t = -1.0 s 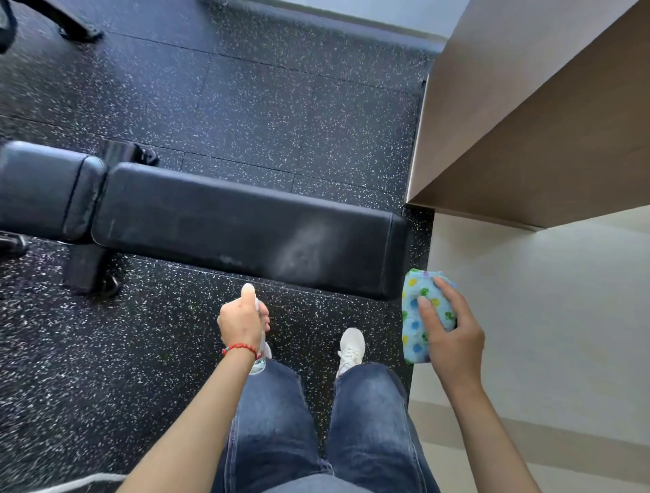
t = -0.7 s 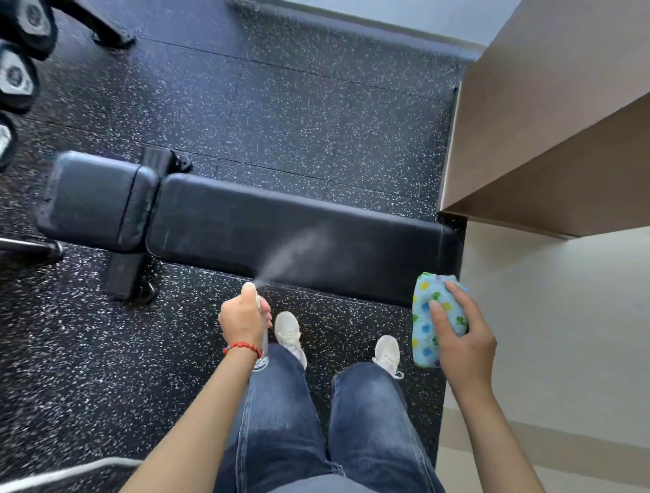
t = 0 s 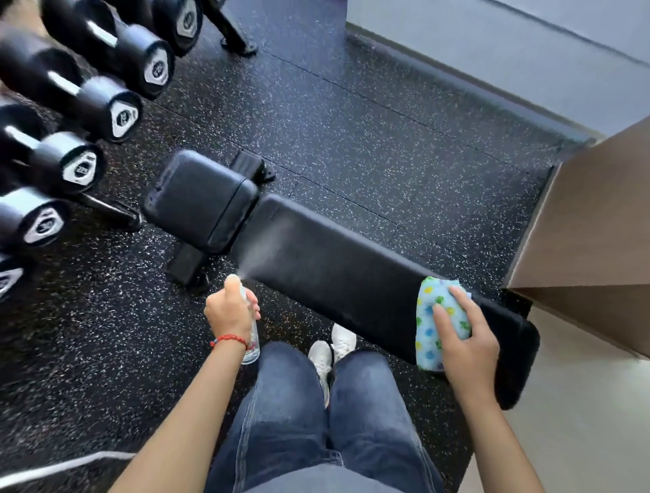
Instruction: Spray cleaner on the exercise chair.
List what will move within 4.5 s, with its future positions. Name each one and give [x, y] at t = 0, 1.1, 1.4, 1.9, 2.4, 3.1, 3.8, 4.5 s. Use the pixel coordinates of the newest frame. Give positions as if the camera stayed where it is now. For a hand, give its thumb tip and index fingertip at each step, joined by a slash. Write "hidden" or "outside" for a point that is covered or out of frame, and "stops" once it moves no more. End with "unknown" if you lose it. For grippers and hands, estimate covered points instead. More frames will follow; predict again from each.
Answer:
small clear spray bottle: [249, 329] [75, 234] [60, 241] [20, 309] outside outside outside outside
blue patterned cloth: [440, 323] [205, 190] [196, 189] [177, 199] outside outside outside outside
left hand: [238, 278]/[260, 299] [61, 190]/[92, 212] [34, 198]/[72, 218] outside/[26, 279] outside outside outside outside
right hand: [434, 307]/[446, 287] [202, 179]/[208, 158] [190, 179]/[196, 157] [164, 192]/[157, 168] outside outside outside outside

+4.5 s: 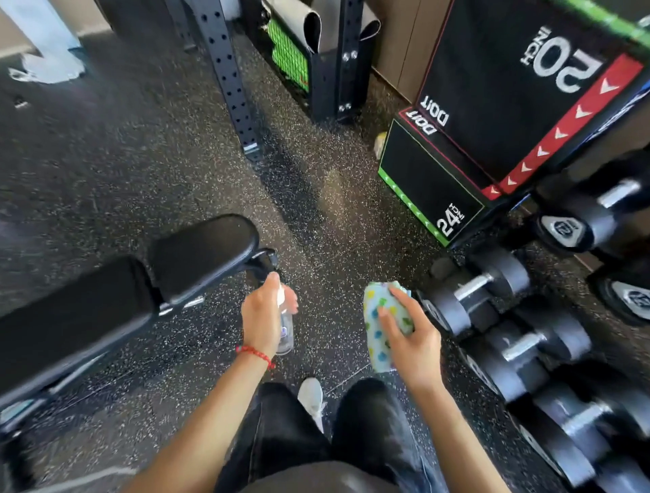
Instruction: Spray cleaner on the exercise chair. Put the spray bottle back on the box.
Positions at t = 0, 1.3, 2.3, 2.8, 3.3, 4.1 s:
small clear spray bottle: [283, 321] [363, 44] outside outside outside outside
blue patterned cloth: [386, 325] [416, 52] outside outside outside outside
left hand: [273, 273]/[296, 304] [365, 14]/[370, 43] outside outside outside outside
right hand: [382, 310]/[389, 288] [414, 49]/[421, 34] outside outside outside outside

